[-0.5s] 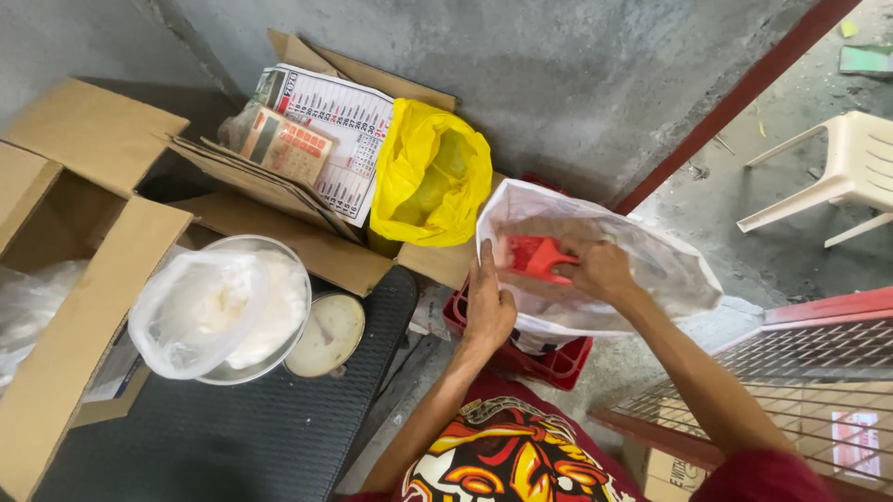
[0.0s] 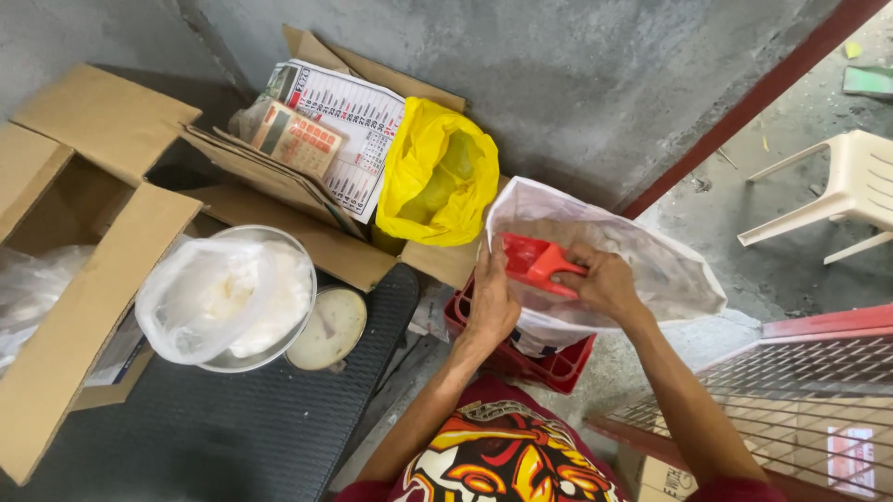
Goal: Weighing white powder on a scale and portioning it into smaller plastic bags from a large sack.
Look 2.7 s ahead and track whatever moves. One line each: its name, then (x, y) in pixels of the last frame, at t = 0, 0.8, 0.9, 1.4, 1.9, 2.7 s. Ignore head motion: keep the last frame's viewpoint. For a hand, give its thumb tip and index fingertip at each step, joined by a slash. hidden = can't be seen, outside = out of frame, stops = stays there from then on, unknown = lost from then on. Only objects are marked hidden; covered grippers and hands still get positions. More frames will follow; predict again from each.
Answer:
red plastic scoop: (540, 264) (569, 243) (562, 239) (484, 229) (303, 238) (225, 261)
left hand: (502, 285)/(494, 235) (487, 270)/(460, 230) (481, 273)/(454, 231) (418, 278)/(384, 237) (263, 318)/(204, 284) (203, 312)/(200, 294)
right hand: (556, 277)/(571, 263) (599, 270)/(607, 264) (595, 266)/(603, 259) (524, 246)/(530, 234) (349, 244)/(359, 226) (232, 281)/(224, 278)

